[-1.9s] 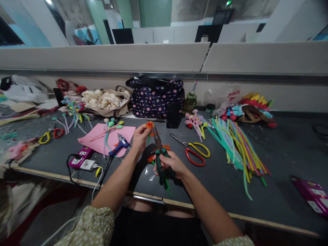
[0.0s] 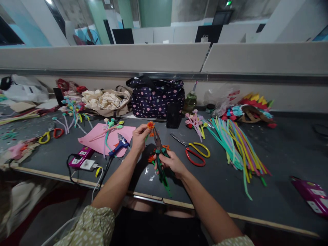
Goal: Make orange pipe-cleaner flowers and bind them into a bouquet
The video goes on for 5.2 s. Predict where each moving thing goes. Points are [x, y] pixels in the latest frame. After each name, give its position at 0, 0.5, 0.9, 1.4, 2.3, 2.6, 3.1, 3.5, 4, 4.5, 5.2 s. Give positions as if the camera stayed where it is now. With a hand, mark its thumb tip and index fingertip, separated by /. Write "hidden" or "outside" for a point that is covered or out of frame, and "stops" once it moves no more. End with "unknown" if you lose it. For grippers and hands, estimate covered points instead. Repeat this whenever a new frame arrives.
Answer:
green-handled pliers: [160, 151] [161, 150] [162, 149] [161, 151] [164, 144] [163, 150] [172, 156] [176, 158] [171, 141] stops
left hand: [151, 129]/[150, 128] [152, 130]/[151, 128] [151, 130]/[151, 128] [148, 127]/[147, 127] [150, 128]/[149, 128] [151, 128]/[151, 129] [151, 122]/[151, 123] [155, 126]/[153, 126] [150, 125]/[150, 125] [151, 125]/[150, 124] [152, 124]/[148, 122]
right hand: [159, 154]/[155, 158] [160, 153]/[156, 157] [160, 152]/[157, 156] [160, 155]/[156, 158] [160, 150]/[158, 148] [158, 156]/[158, 154] [166, 161]/[167, 155] [172, 164]/[170, 160] [167, 147]/[164, 144] [171, 144]/[164, 144] [171, 145]/[164, 145]

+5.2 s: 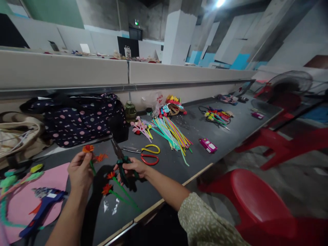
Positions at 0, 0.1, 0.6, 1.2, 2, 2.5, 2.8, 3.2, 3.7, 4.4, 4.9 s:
orange pipe-cleaner flower with green stem: [89, 152] [87, 152] [86, 153] [91, 155] [95, 155] [95, 156] [95, 156] [97, 155] [89, 155] [94, 157] [95, 157]
green-handled pliers: [122, 161] [122, 162] [121, 163] [118, 170] [116, 173] [116, 173] [117, 172] [116, 172] [116, 174] stops
left hand: [93, 154]/[88, 153] [91, 154]/[85, 153] [92, 154]/[86, 152] [93, 157]/[91, 155] [98, 158]/[95, 156] [98, 158]/[95, 157] [97, 158]/[96, 156] [97, 158]/[96, 156] [92, 158]/[89, 155] [98, 160]/[94, 157] [97, 160]/[93, 157]
right hand: [123, 166]/[117, 169] [123, 168]/[117, 170] [122, 169]/[115, 173] [119, 176]/[113, 178] [117, 180]/[111, 184] [119, 179]/[113, 184] [118, 177]/[114, 182] [117, 177]/[112, 181] [118, 180]/[112, 183] stops

